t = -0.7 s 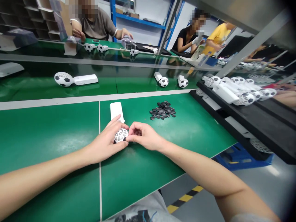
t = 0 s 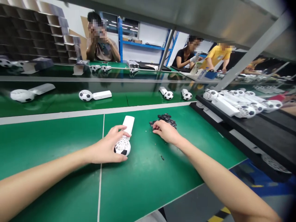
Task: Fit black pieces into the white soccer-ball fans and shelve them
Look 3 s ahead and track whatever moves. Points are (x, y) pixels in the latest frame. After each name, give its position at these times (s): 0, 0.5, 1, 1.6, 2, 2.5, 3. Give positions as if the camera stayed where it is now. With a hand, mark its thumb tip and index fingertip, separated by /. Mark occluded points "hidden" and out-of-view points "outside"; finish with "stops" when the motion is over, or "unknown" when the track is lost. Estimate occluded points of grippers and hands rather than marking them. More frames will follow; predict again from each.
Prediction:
small black plastic piece: (153, 128) (133, 146) (120, 150) (119, 150) stops
left hand: (125, 158)/(129, 140) (107, 153)/(122, 138) (121, 155)/(123, 141) (117, 153)/(122, 141) (118, 152)/(122, 140) stops
right hand: (154, 131)/(153, 130) (134, 147)/(133, 148) (121, 150)/(123, 151) (118, 151)/(122, 147) (120, 149)/(123, 149) stops

